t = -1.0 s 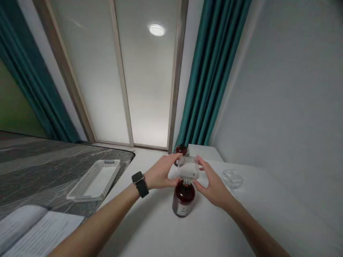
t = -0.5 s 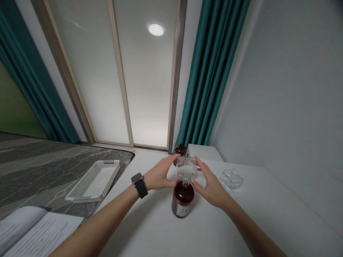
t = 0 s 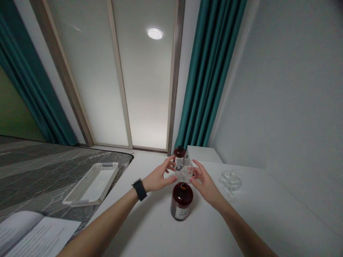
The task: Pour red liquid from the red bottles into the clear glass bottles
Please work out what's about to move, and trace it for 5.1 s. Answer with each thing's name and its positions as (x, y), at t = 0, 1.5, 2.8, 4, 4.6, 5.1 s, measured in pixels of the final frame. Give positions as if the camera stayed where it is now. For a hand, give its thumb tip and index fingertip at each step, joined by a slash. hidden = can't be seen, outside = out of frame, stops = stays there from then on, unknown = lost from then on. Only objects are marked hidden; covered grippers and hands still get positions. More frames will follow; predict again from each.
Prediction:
square clear glass bottle: (184, 171) (163, 173) stops
small black bottle cap: hidden (193, 177) (193, 177) (199, 174) (188, 179) (184, 182)
left hand: (176, 178)/(177, 156) (159, 178)/(157, 166) (183, 208)/(181, 182) (183, 202)/(182, 179) (182, 202)/(182, 179) (183, 207)/(183, 181)
right hand: (189, 177)/(192, 161) (203, 182)/(200, 175) (199, 187)/(195, 178) (197, 172)/(196, 172) (191, 182)/(191, 181) (187, 185)/(184, 183)

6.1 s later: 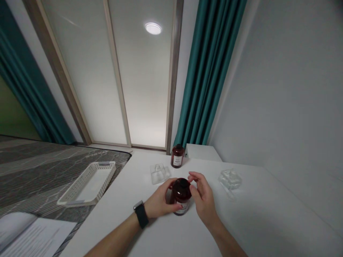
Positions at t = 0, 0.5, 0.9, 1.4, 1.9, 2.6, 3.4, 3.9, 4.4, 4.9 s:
left hand: (182, 208)/(181, 181) (182, 207)/(180, 180) (182, 209)/(182, 181) (179, 202)/(178, 176) (177, 193)/(179, 180) (190, 189)/(185, 185) (184, 184)/(179, 182) (186, 185)/(182, 182) (174, 195)/(173, 175) (176, 203)/(177, 181)
right hand: (191, 185)/(189, 175) (184, 186)/(183, 175) (184, 187)/(182, 175) (186, 188)/(183, 183) (188, 206)/(187, 176) (183, 212)/(183, 177) (176, 205)/(179, 180) (175, 204)/(179, 180) (180, 202)/(183, 175) (188, 188)/(185, 176)

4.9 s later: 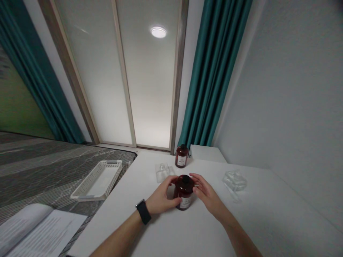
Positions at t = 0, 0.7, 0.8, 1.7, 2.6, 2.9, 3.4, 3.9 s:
red bottle with white label: (184, 193) (182, 194) (182, 192) (180, 188) (180, 189) (179, 191) (176, 193) (153, 166)
small black bottle cap: (185, 178) (183, 178) (183, 176) (183, 168) (182, 170) (180, 171) (177, 171) (151, 148)
left hand: (180, 201)/(181, 179) (185, 203)/(181, 179) (186, 200)/(182, 178) (180, 181)/(182, 174) (185, 193)/(181, 175) (185, 193)/(180, 175) (178, 198)/(178, 175) (156, 166)/(151, 154)
right hand: (192, 187)/(189, 175) (188, 194)/(186, 178) (187, 192)/(186, 176) (186, 186)/(187, 171) (187, 183)/(186, 172) (187, 186)/(185, 172) (190, 186)/(187, 175) (185, 192)/(182, 180)

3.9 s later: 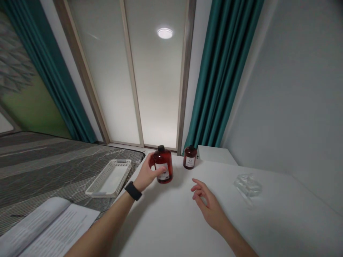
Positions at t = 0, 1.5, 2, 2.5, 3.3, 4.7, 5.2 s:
red bottle with white label: (163, 166) (150, 147) stops
square clear glass bottle: (172, 173) (172, 173) (172, 173) (172, 173) (171, 173) (193, 186) (197, 190)
small black bottle cap: (161, 148) (150, 138) stops
left hand: (166, 166)/(160, 154) (152, 158)/(150, 151) (153, 158)/(150, 151) (150, 160)/(147, 153) (172, 176)/(169, 161) (189, 189)/(187, 172) (191, 195)/(191, 176)

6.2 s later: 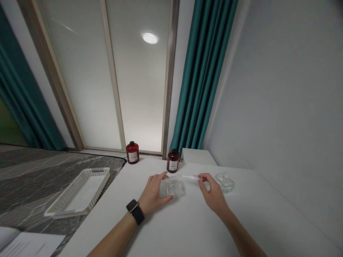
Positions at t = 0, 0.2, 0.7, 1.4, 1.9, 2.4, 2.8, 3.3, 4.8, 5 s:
square clear glass bottle: (174, 188) (171, 186) (176, 193) (179, 194) (181, 195) (182, 200) (181, 200) stops
clear pump top with tube: (197, 178) (194, 176) (192, 192) (183, 185) (183, 186) (184, 189) (182, 190) (183, 190) (181, 192) (180, 191)
left hand: (170, 196)/(169, 172) (169, 194)/(167, 172) (176, 203)/(176, 182) (179, 203)/(173, 177) (182, 202)/(172, 174) (180, 208)/(179, 185) (178, 208)/(178, 189) (179, 209)/(178, 189) (177, 211)/(176, 191) (177, 211)/(176, 191)
right hand: (200, 179)/(199, 178) (198, 178)/(195, 177) (190, 192)/(186, 188) (187, 196)/(190, 180) (187, 194)/(192, 177) (183, 196)/(185, 179) (183, 197)/(183, 180) (188, 201)/(185, 179) (180, 197)/(180, 181) (180, 197)/(180, 181)

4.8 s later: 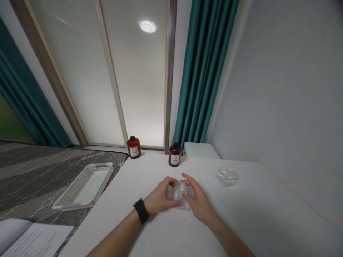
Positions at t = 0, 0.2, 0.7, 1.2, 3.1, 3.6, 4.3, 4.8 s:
square clear glass bottle: (182, 196) (182, 196) (180, 196) (180, 195) (132, 166) (128, 168) stops
clear pump top with tube: (183, 186) (182, 185) (182, 186) (182, 185) (129, 159) (125, 161) stops
dark red bottle with white label: (175, 155) (175, 155) (175, 155) (175, 155) (175, 155) (175, 155) (175, 155) (172, 162)
left hand: (179, 204)/(178, 185) (179, 204)/(178, 185) (178, 205)/(178, 185) (179, 204)/(178, 184) (135, 171)/(126, 161) (126, 172)/(116, 159) (159, 186)/(165, 185) (158, 182)/(160, 171)
right hand: (182, 190)/(182, 175) (182, 190)/(182, 175) (181, 191)/(183, 173) (182, 191)/(186, 171) (182, 197)/(182, 178) (182, 197)/(180, 179) (181, 166)/(181, 153) (169, 160)/(178, 144)

